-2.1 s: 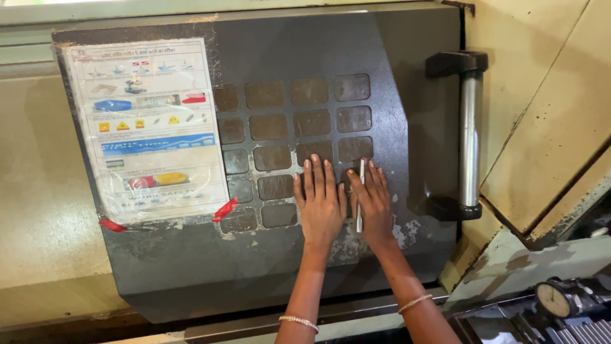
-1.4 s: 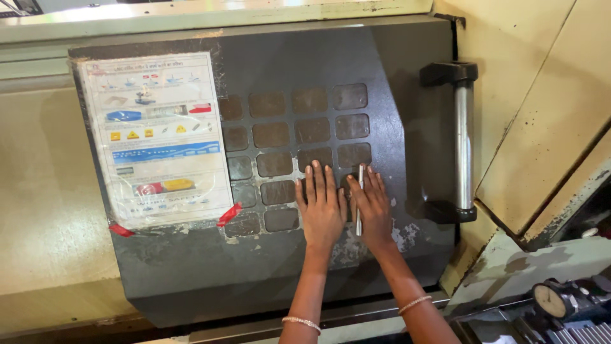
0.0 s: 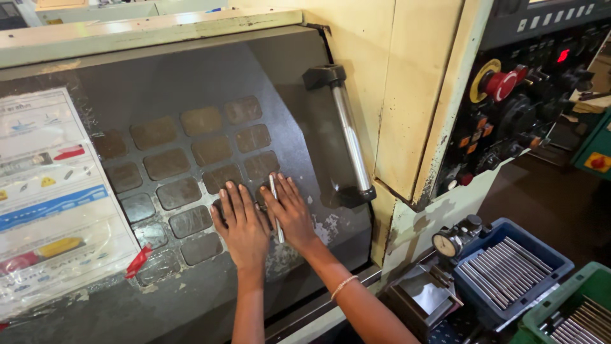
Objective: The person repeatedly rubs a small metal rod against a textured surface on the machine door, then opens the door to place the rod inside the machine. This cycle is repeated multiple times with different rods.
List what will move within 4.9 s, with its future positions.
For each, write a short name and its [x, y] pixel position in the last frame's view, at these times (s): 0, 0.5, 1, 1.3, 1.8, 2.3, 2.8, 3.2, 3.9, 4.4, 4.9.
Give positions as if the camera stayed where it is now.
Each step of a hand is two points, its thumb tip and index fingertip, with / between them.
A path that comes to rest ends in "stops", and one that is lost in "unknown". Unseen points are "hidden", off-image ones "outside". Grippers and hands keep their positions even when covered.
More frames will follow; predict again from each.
small metal rod: [277, 208] [275, 209] [276, 209] [276, 209] [276, 209] [276, 209] [276, 210] [276, 210] [280, 214] [324, 253] [417, 298]
right hand: [269, 206]/[264, 187] [268, 205]/[264, 186] [269, 207]/[264, 187] [269, 206]/[263, 187] [268, 206]/[263, 187] [268, 207]/[264, 187] [268, 207]/[263, 188] [269, 208]/[263, 188] [274, 212]/[268, 193] [313, 244]/[311, 227] [425, 281]/[393, 273]

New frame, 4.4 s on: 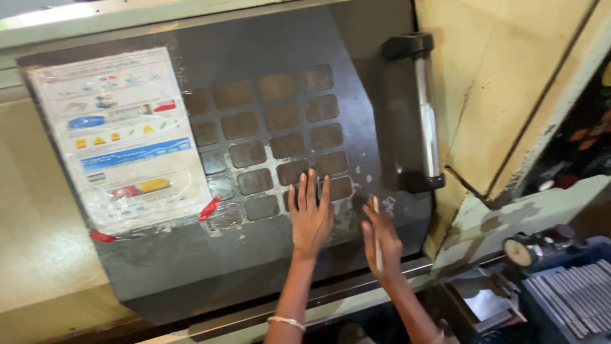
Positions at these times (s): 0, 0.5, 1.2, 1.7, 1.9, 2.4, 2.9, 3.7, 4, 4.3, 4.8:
small metal rod: [377, 234] [472, 301] [456, 310] [455, 305] [457, 306] [463, 308] [459, 309] [458, 307] [460, 307] [469, 303] [461, 297]
left hand: [328, 205]/[325, 178] [443, 156]/[406, 131] [444, 151]/[431, 147] [440, 151]/[427, 151] [440, 151]/[427, 149] [440, 151]/[427, 149] [447, 144]/[428, 149] [442, 151]/[427, 150] [442, 151]/[430, 151] [440, 152]/[427, 148] [435, 151]/[420, 148]
right hand: [367, 223]/[367, 206] [486, 286]/[449, 269] [469, 294]/[435, 279] [464, 288]/[431, 276] [468, 289]/[434, 277] [472, 290]/[440, 277] [466, 291]/[436, 278] [464, 289]/[435, 277] [466, 290]/[437, 277] [475, 286]/[445, 273] [466, 281]/[437, 271]

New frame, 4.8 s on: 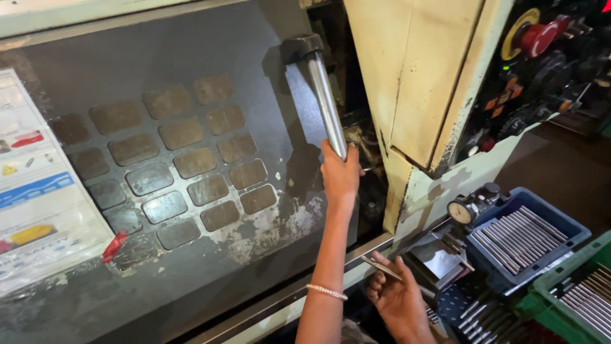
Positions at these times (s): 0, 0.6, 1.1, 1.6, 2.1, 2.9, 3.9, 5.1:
small metal rod: [396, 276] [400, 275] [401, 277] [392, 281] [389, 279] [397, 282] [413, 271] [405, 269]
right hand: [399, 261]/[375, 256] [402, 258]/[377, 254] [403, 261]/[378, 258] [393, 266]/[371, 263] [390, 264]/[367, 261] [398, 264]/[374, 262] [413, 261]/[400, 259] [407, 254]/[391, 260]

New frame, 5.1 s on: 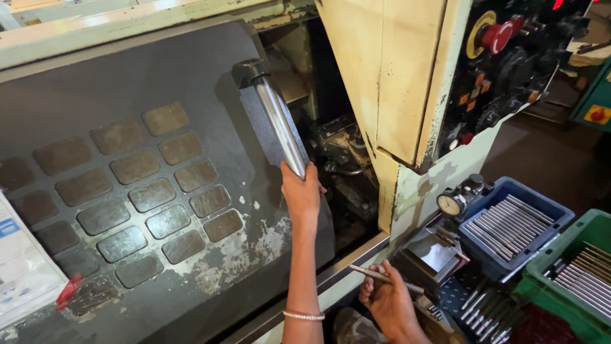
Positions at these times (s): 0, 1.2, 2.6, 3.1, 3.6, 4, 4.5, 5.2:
gray sliding machine door with handle: [103, 216] [102, 216] [129, 201] [128, 198] [134, 193] stops
small metal rod: [387, 279] [400, 266] [411, 158] [308, 154] [313, 154] [315, 153] [311, 169] [300, 152]
small metal rod: hidden hidden [291, 155] [291, 155] [307, 157] [304, 150] [300, 154] [316, 149]
left hand: [310, 162]/[303, 164] [312, 161]/[304, 164] [240, 155]/[217, 155] [244, 152]/[227, 164] [253, 147]/[236, 160] [255, 147]/[238, 160] [257, 149]/[239, 165] [259, 145]/[239, 159]
right hand: [387, 263]/[372, 271] [400, 254]/[388, 260] [386, 168]/[369, 186] [282, 158]/[279, 168] [314, 139]/[304, 149] [306, 138]/[296, 147] [294, 151]/[290, 159] [295, 157]/[297, 159]

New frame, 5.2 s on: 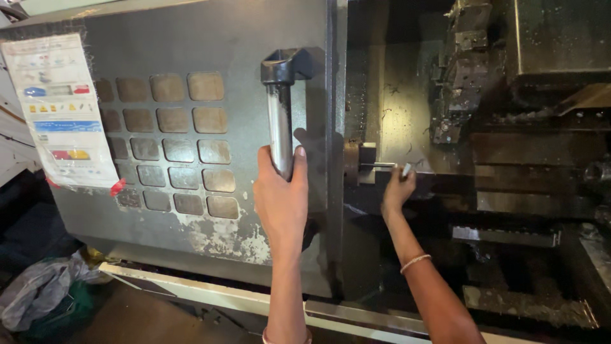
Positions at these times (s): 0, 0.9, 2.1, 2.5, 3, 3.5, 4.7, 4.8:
gray sliding machine door with handle: [144, 149] [147, 149] [147, 146] [148, 146] [232, 145] [345, 145] [389, 144] [388, 142]
small metal rod: [407, 170] [407, 167] [414, 215] [490, 277] outside outside outside outside
left hand: [299, 148]/[279, 150] [293, 154]/[269, 152] [300, 185]/[296, 173] [298, 180]/[291, 174] [419, 185]/[406, 176] outside/[606, 196] outside outside
right hand: [397, 161]/[398, 163] [391, 166]/[394, 168] [399, 188]/[399, 190] [453, 235]/[456, 234] [541, 264]/[544, 262] outside outside outside

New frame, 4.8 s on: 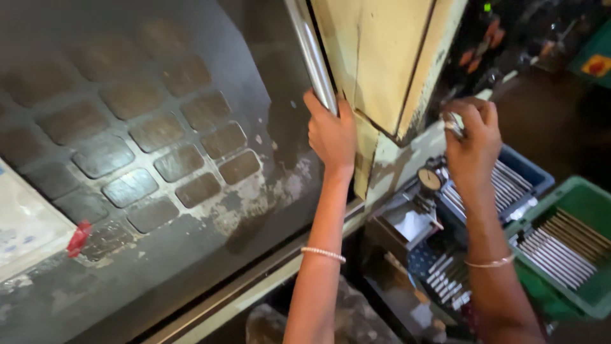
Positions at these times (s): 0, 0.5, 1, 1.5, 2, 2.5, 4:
small metal rod: [453, 124] [400, 203] [423, 212] [428, 218] [429, 214] [421, 220] [434, 204]
left hand: [339, 97]/[316, 90] [351, 114]/[318, 94] [353, 113]/[318, 94] [359, 114]/[322, 95] stops
right hand: [447, 120]/[449, 110] [398, 212]/[400, 203] [412, 220]/[416, 214] [414, 226]/[416, 218] [418, 223]/[421, 218] [415, 228]/[416, 220] [422, 214]/[425, 209]

